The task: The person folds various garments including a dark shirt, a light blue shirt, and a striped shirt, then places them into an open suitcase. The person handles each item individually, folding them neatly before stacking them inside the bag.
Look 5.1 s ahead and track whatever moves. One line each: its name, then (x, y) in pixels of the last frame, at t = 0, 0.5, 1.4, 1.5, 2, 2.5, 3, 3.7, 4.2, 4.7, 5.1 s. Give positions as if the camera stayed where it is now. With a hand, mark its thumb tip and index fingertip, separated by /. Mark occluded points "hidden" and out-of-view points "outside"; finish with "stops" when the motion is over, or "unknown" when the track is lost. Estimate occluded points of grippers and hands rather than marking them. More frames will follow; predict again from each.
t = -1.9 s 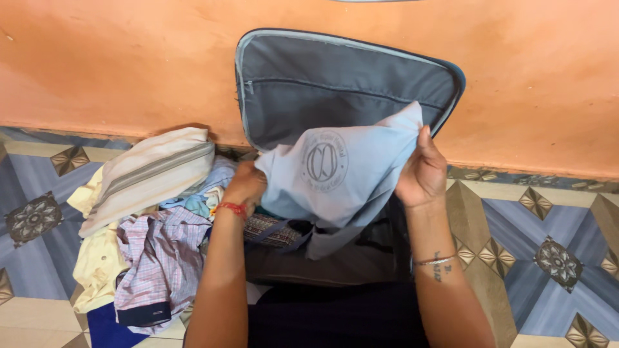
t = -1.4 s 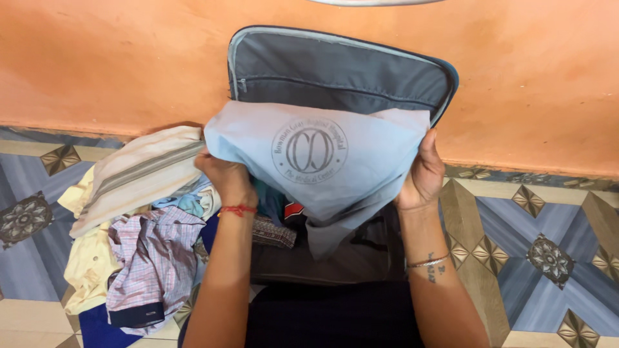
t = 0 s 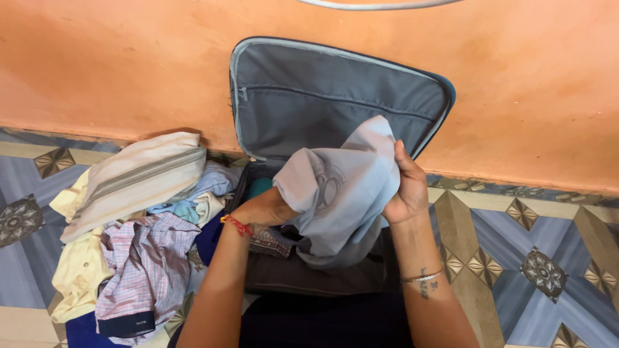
light blue garment with round logo: (340, 191) (340, 176) (283, 185) (280, 183) (334, 207) (336, 218) (323, 210) (337, 204) (343, 198) stops
left hand: (306, 205)/(309, 177) (284, 168)/(281, 150) (258, 160)/(263, 150) (257, 161)/(263, 151) (288, 183)/(294, 173) (282, 176)/(280, 133) (277, 164)/(270, 163) (247, 152)/(248, 152) (285, 168)/(295, 181) (297, 176)/(295, 178) (288, 172)/(296, 182)
right hand: (402, 141)/(381, 136) (450, 146)/(426, 126) (381, 153)/(366, 145) (367, 165)/(350, 156) (359, 183)/(343, 175) (344, 202)/(324, 195) (343, 193)/(323, 188) (351, 191)/(329, 188) (359, 186)/(335, 184) (367, 170)/(341, 169) (370, 167)/(344, 167)

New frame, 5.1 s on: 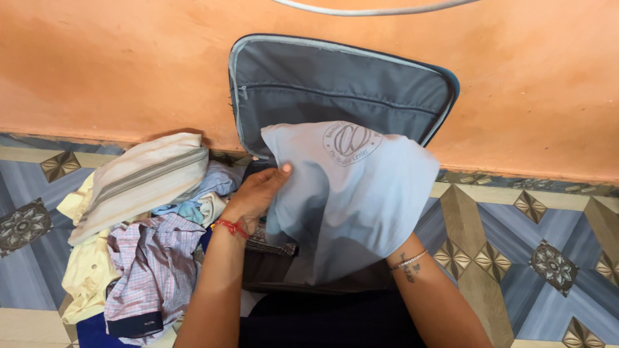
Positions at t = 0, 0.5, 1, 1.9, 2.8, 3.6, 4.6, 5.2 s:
light blue garment with round logo: (346, 193) (300, 188) (287, 197) (329, 150) (318, 159) (343, 213) (312, 220) (317, 223)
left hand: (287, 168)/(295, 177) (205, 142)/(211, 144) (209, 138)/(218, 136) (228, 98)/(223, 97) (213, 91)/(202, 78) (276, 205)/(300, 187) (286, 173)/(274, 144) (300, 188)/(308, 161)
right hand: (370, 161)/(344, 162) (383, 132)/(353, 137) (348, 149)/(330, 154) (426, 93)/(447, 65) (441, 110)/(453, 105) (395, 146)/(398, 147) (299, 189)/(296, 191) (332, 168)/(321, 177)

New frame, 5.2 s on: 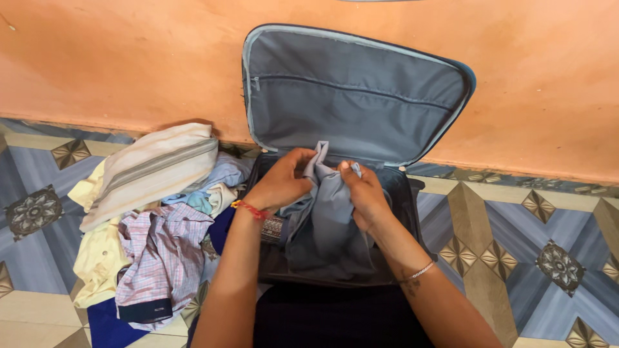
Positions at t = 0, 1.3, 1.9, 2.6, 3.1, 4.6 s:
light blue garment with round logo: (327, 217) (322, 212) (309, 196) (308, 190) (319, 189) (369, 135)
left hand: (310, 182)/(318, 155) (314, 168)/(304, 171) (295, 143)/(293, 148) (305, 150)/(300, 163) (317, 149)/(309, 162) (307, 170)/(293, 146)
right hand: (342, 163)/(332, 171) (337, 158)/(317, 159) (314, 182)/(320, 151) (301, 206)/(318, 147) (325, 184)/(333, 180) (415, 126)/(379, 120)

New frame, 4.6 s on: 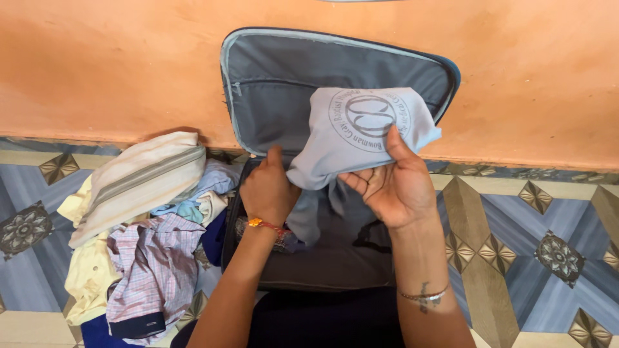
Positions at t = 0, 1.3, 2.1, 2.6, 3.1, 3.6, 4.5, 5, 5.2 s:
light blue garment with round logo: (353, 137) (368, 138) (347, 144) (358, 141) (318, 150) (287, 161) (321, 159) (343, 159) (347, 161)
left hand: (294, 175)/(279, 152) (312, 177)/(304, 163) (328, 173)/(298, 143) (298, 174)/(286, 149) (274, 149)/(259, 127) (277, 152)/(263, 130) (294, 172)/(293, 141) (309, 194)/(304, 143) (318, 212)/(302, 146)
right hand: (397, 127)/(360, 122) (403, 140)/(372, 126) (370, 161)/(340, 143) (388, 149)/(360, 133) (381, 147)/(386, 144) (294, 206)/(322, 146) (348, 156)/(325, 155) (380, 147)/(345, 130) (383, 146)/(351, 129)

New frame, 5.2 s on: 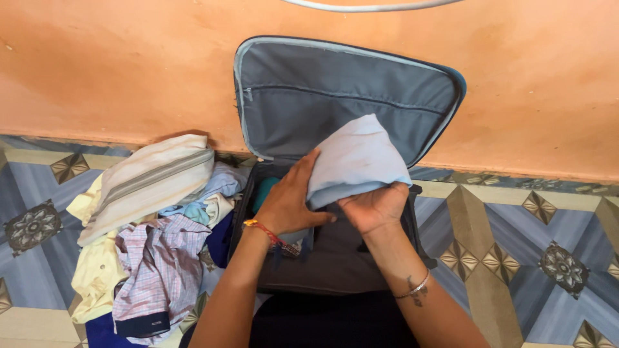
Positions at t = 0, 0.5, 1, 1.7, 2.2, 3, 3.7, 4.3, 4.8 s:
light blue garment with round logo: (356, 164) (356, 160) (357, 158) (311, 148) (307, 170) (331, 169) (339, 168) (360, 157) (358, 160)
left hand: (326, 214)/(312, 148) (301, 193)/(303, 156) (321, 198)/(308, 159) (269, 178)/(268, 140) (294, 184)/(309, 155) (335, 193)/(316, 148) (295, 163)/(282, 134) (310, 183)/(307, 176) (302, 183)/(289, 167)
right hand: (393, 150)/(361, 133) (402, 149)/(369, 126) (400, 154)/(365, 130) (354, 171)/(380, 142) (305, 207)/(335, 147) (353, 166)/(345, 155) (351, 159)/(346, 150) (388, 147)/(374, 139) (385, 150)/(374, 142)

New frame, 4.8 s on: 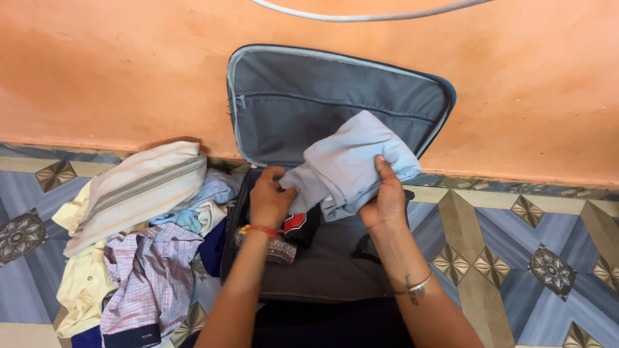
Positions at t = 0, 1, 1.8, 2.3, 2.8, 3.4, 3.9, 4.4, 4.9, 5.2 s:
light blue garment with round logo: (353, 166) (305, 166) (303, 163) (327, 160) (292, 177) (294, 182) (310, 202) (312, 200) (311, 201) (306, 176)
left hand: (297, 190)/(285, 174) (276, 161)/(271, 147) (269, 170)/(243, 150) (308, 174)/(290, 137) (277, 153)/(274, 143) (273, 152)/(285, 146) (290, 156)/(314, 167) (300, 161)/(290, 171) (325, 193)/(312, 172) (303, 175)/(296, 151)
right hand: (379, 157)/(368, 148) (318, 199)/(320, 170) (336, 183)/(314, 172) (344, 175)/(336, 158) (307, 203)/(315, 159) (315, 177)/(306, 155) (349, 172)/(307, 168) (346, 169)/(310, 168) (324, 172)/(338, 164) (327, 169)/(330, 153)

